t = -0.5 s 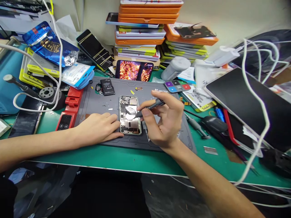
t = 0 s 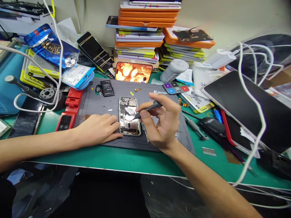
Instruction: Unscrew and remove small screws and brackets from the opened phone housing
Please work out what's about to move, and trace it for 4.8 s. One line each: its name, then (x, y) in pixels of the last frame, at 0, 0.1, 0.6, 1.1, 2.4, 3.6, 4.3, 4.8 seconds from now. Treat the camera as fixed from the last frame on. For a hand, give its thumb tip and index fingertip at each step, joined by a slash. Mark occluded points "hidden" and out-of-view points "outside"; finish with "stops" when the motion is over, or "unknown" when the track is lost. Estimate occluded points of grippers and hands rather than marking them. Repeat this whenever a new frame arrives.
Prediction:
gray precision screwdriver: (148, 109) (148, 109) (147, 110) (147, 110) (148, 109) (138, 110) (133, 110) (131, 111)
right hand: (142, 114)/(151, 96) (142, 114)/(150, 97) (141, 114)/(149, 97) (140, 115)/(149, 97) (143, 113)/(151, 96) (132, 116)/(138, 98) (127, 117)/(128, 100) (134, 119)/(128, 101)

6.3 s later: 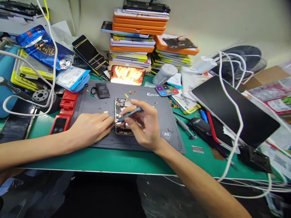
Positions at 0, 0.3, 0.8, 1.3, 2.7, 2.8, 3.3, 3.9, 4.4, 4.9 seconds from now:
gray precision screwdriver: (129, 114) (128, 115) (159, 90) (157, 119) (153, 128) (153, 129) (152, 134) (149, 128) stops
gray precision screwdriver: hidden hidden (145, 123) (145, 123) (145, 123) (145, 123) (142, 123) (149, 110) (136, 111) (128, 120)
left hand: (112, 125)/(106, 126) (112, 125)/(106, 127) (112, 125)/(104, 128) (111, 126)/(102, 130) (112, 127)/(106, 128) stops
right hand: (128, 120)/(131, 103) (126, 121)/(128, 104) (155, 95)/(150, 89) (154, 113)/(151, 109) (142, 115)/(151, 122) (142, 115)/(150, 122) (143, 112)/(147, 118) (150, 101)/(151, 104) (133, 115)/(140, 99) (127, 125)/(127, 111)

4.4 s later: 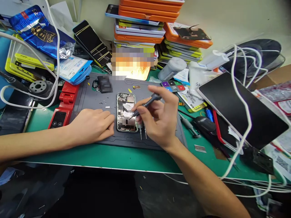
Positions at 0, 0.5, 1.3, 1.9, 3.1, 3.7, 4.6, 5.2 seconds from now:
gray precision screwdriver: (145, 105) (134, 115) (130, 118) (128, 118) (140, 112) (154, 105) (132, 121) (133, 117)
left hand: (112, 123)/(105, 126) (113, 124)/(105, 125) (113, 124)/(105, 126) (114, 124)/(106, 126) (116, 121)/(117, 124) (115, 122)/(114, 123) stops
right hand: (137, 110)/(146, 93) (129, 121)/(132, 106) (126, 123)/(127, 116) (135, 124)/(125, 111) (134, 119)/(140, 103) (140, 107)/(139, 98) (129, 121)/(123, 121) (126, 118)/(124, 119)

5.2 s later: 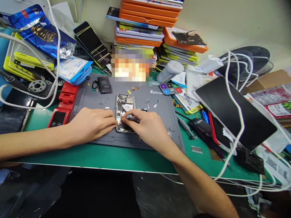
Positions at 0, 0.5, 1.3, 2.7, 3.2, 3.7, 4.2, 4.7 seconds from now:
gray precision screwdriver: (133, 118) (132, 118) (138, 135) (134, 123) (134, 122) (135, 122) (138, 120) (139, 117)
small silver metal bracket: hidden hidden hidden (121, 119) (120, 119) (120, 119) (110, 112) (91, 107)
left hand: (116, 125)/(113, 124) (115, 125)/(113, 124) (116, 129)/(118, 127) (116, 126)/(117, 128) (115, 121)/(115, 122) (116, 119)/(116, 120) (112, 109)/(109, 110) (92, 103)/(89, 106)
right hand: (126, 119)/(123, 120) (126, 119)/(123, 119) (131, 136)/(116, 124) (127, 124)/(122, 123) (125, 123)/(123, 125) (126, 124)/(122, 125) (127, 119)/(123, 117) (130, 116)/(125, 115)

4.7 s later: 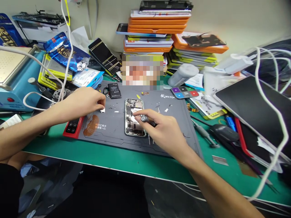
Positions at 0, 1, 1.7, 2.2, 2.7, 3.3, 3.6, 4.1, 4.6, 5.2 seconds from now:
gray precision screwdriver: (148, 120) (152, 115) (153, 114) (152, 116) (153, 114) (167, 101) (161, 104) (160, 104) (161, 105) (163, 105)
left hand: (103, 106)/(101, 109) (98, 101)/(101, 105) (96, 104)/(93, 108) (100, 105)/(96, 108) (100, 103)/(97, 107) (123, 129)/(120, 126) (122, 130)/(121, 128) (125, 134)/(123, 129) (123, 130)/(122, 129) (121, 129)/(122, 129)
right hand: (139, 119)/(134, 118) (142, 114)/(138, 107) (146, 116)/(141, 102) (147, 117)/(141, 103) (147, 115)/(142, 101) (164, 103)/(168, 82) (159, 103)/(162, 89) (154, 107)/(154, 96) (158, 106)/(160, 89) (160, 104)/(165, 86)

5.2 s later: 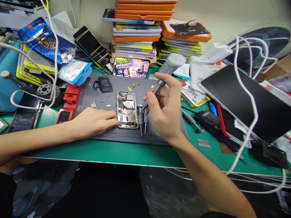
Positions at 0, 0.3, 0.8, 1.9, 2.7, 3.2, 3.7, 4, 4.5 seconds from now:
gray precision screwdriver: (151, 96) (139, 105) (135, 108) (126, 115) (127, 112) (127, 114) (128, 112) (133, 109) (162, 94)
left hand: (113, 123)/(114, 123) (115, 124)/(114, 123) (116, 126)/(114, 124) (115, 124)/(112, 123) (114, 124)/(111, 123) (114, 124)/(112, 123) (115, 124)/(113, 121) (117, 123)/(114, 120) (119, 120)/(120, 117)
right hand: (149, 95)/(153, 76) (136, 108)/(137, 90) (133, 113)/(133, 93) (126, 119)/(117, 107) (126, 119)/(121, 104) (131, 119)/(121, 106) (128, 118)/(125, 100) (130, 116)/(133, 95) (157, 101)/(175, 76)

